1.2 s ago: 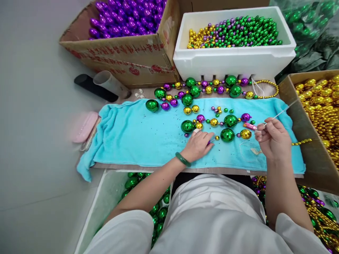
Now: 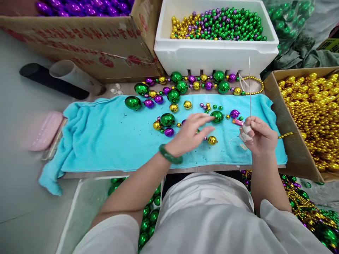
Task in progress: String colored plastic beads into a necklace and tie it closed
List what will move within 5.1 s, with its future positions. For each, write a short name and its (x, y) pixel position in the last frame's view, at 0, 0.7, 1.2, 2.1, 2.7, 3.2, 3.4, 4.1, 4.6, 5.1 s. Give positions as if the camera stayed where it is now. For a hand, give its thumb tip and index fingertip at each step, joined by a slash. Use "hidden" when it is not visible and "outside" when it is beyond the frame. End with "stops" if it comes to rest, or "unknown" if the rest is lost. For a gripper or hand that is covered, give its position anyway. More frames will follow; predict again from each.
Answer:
partly strung bead necklace: (179, 125) (201, 121) stops
long beading needle: (250, 92) (257, 108) (270, 94) (221, 127) (211, 121) (215, 120) (215, 117) (201, 125) (194, 129) (201, 130)
small green bead: hidden hidden hidden hidden (195, 97) (216, 121) (223, 129) (211, 136) (206, 141) (209, 138)
medium purple bead: (149, 104) (149, 104) (149, 104) (149, 104) (149, 104) (149, 104) (151, 104) (162, 105) (172, 107) (187, 111)
left hand: (210, 128)/(214, 123) (221, 138)/(220, 135) (206, 139)/(203, 136) (206, 106)/(207, 103) (193, 99)/(195, 95) (186, 103)/(183, 91) (157, 103)/(156, 100) (159, 102)/(160, 103) (168, 103)/(171, 105) (190, 112)/(185, 106)
right hand: (253, 123)/(248, 124) (250, 120)/(246, 122) (265, 123)/(261, 121) (233, 133)/(229, 133) (225, 139)/(220, 138) (225, 136)/(221, 136) (226, 135)/(222, 135) (216, 141)/(213, 142) (212, 146)/(208, 147) (213, 143)/(210, 144)

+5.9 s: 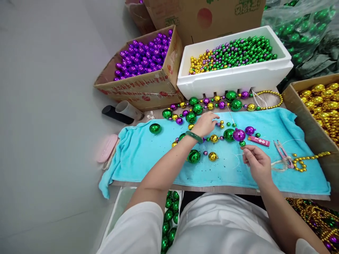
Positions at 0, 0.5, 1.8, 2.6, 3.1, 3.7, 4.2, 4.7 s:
long beading needle: (235, 126) (232, 127) (221, 132) (227, 131) (210, 141) stops
small green bead: (243, 143) (242, 144) (234, 149) (239, 149) (226, 154) (231, 157) stops
medium purple bead: (239, 135) (238, 136) (227, 141) (232, 143) (216, 149) (222, 151) stops
small gold bead: hidden (221, 109) (207, 115) (229, 135) (213, 142) stops
large green bead: (155, 128) (155, 128) (155, 128) (154, 131) (178, 129) (190, 130) (188, 130) (187, 132)
left hand: (216, 122)/(221, 120) (222, 110)/(225, 108) (209, 119)/(206, 112) (159, 122)/(153, 118) (181, 132)/(177, 121) (196, 141)/(192, 122) (193, 140)/(190, 122) (193, 140)/(190, 123)
right hand: (245, 150)/(241, 150) (246, 150)/(243, 150) (238, 154)/(235, 155) (241, 153)/(241, 154) (229, 158)/(229, 159) (235, 160)/(235, 164) stops

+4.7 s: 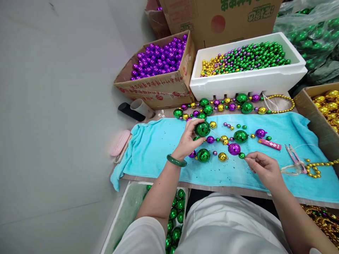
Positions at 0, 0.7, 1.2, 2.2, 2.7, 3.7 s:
long beading needle: (224, 140) (227, 144) (227, 144) (229, 144) (231, 145) (253, 139)
medium purple bead: (234, 149) (231, 149) (230, 148) (232, 148) (234, 148) (236, 156)
large green bead: (202, 129) (215, 132) (215, 133) (217, 133) (219, 133) (235, 147)
left hand: (206, 138)/(204, 121) (209, 134)/(208, 124) (209, 129)/(215, 127) (209, 128)/(216, 122) (212, 130)/(216, 123) (241, 130)/(243, 128)
right hand: (247, 159)/(246, 163) (243, 159)/(242, 162) (239, 157)/(238, 159) (241, 156)/(240, 157) (243, 155)/(243, 154) (258, 151)/(255, 147)

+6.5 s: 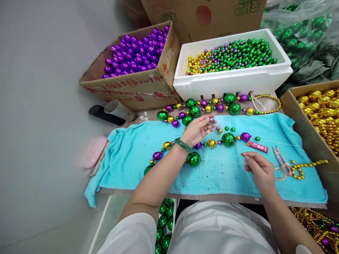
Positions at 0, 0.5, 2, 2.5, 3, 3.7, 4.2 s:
long beading needle: (233, 139) (227, 139) (216, 146) (217, 146) (218, 146) (220, 144) (221, 144)
small lilac bead: (211, 121) (207, 120) (227, 157) (228, 157) (229, 156) (231, 156) (230, 154)
medium gold bead: hidden hidden (196, 125) (197, 125) (198, 125) (198, 124) (206, 128)
left hand: (211, 119)/(214, 118) (204, 118)/(208, 120) (191, 124)/(194, 123) (193, 124)/(196, 121) (194, 125)/(197, 122) (195, 123)/(198, 120) (206, 129)/(203, 126)
right hand: (246, 157)/(242, 156) (243, 158)/(239, 157) (233, 163)/(230, 163) (233, 162)/(230, 163) (234, 162)/(231, 163) (236, 161)/(232, 162) (235, 160)/(232, 160)

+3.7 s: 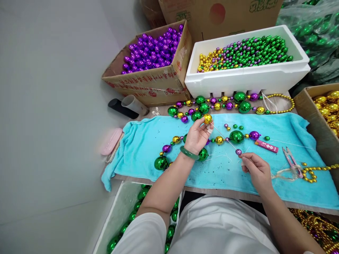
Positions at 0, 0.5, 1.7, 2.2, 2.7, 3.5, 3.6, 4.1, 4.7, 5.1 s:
long beading needle: (228, 140) (229, 140) (239, 132) (235, 132) (235, 133) (234, 136) (232, 137) (224, 141) stops
small lilac bead: (238, 152) (238, 150) (250, 147) (246, 148) (243, 147) (243, 149) (241, 150) (237, 153) stops
medium gold bead: (208, 119) (215, 123) (244, 139) (240, 140) (239, 140) (238, 141) (235, 143) (230, 147) stops
small green bead: hidden hidden (222, 108) (219, 113) (226, 118) (232, 134) (229, 136) (223, 140) stops
medium purple bead: (184, 119) (184, 119) (184, 119) (184, 119) (184, 119) (186, 117) (192, 118) (205, 120) (208, 121) (208, 121)
left hand: (204, 118)/(207, 115) (215, 124)/(212, 121) (220, 107)/(224, 106) (218, 112)/(221, 112) (227, 121)/(226, 116) (191, 119)/(191, 117) (192, 115)/(194, 113) (201, 115)/(205, 118) stops
right hand: (243, 158)/(240, 159) (243, 156)/(239, 156) (254, 153)/(251, 154) (250, 154)/(246, 154) (246, 153)/(243, 153) (247, 154)/(244, 154) (245, 155)/(242, 155) (242, 158)/(239, 160) stops

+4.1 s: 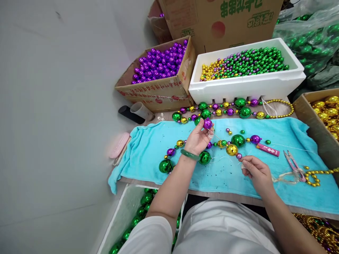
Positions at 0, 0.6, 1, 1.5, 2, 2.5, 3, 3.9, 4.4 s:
long beading needle: (226, 144) (228, 143) (227, 144) (230, 141) (249, 136) (244, 136) (236, 138) (236, 139) (235, 142)
small lilac bead: (239, 156) (241, 156) (241, 156) (241, 154) (259, 151) (257, 153) (249, 153) (249, 154) (244, 157)
medium gold bead: (232, 150) (234, 149) (234, 149) (235, 146) (254, 144) (252, 145) (243, 146) (243, 147) (240, 150)
small green bead: (225, 143) (227, 143) (227, 143) (228, 139) (249, 136) (245, 138) (236, 140) (236, 140) (235, 142)
medium purple bead: (208, 124) (210, 125) (210, 125) (220, 130) (246, 129) (241, 130) (231, 132) stops
small gold bead: (230, 133) (230, 133) (230, 133) (230, 133) (232, 131) (226, 115) (222, 118) (222, 120) (226, 126)
left hand: (204, 119)/(207, 123) (205, 120)/(210, 123) (205, 120)/(210, 123) (219, 128)/(218, 127) (228, 133)/(232, 133) (225, 113)/(229, 113) (219, 117)/(223, 115) (219, 118)/(220, 118) (227, 123)/(225, 124)
right hand: (244, 161)/(240, 163) (246, 160)/(242, 162) (245, 160)/(242, 162) (245, 158)/(243, 160) (259, 154)/(260, 154) (259, 156)/(259, 157) (253, 156)/(252, 158) (252, 157)/(251, 159) (244, 159)/(247, 158)

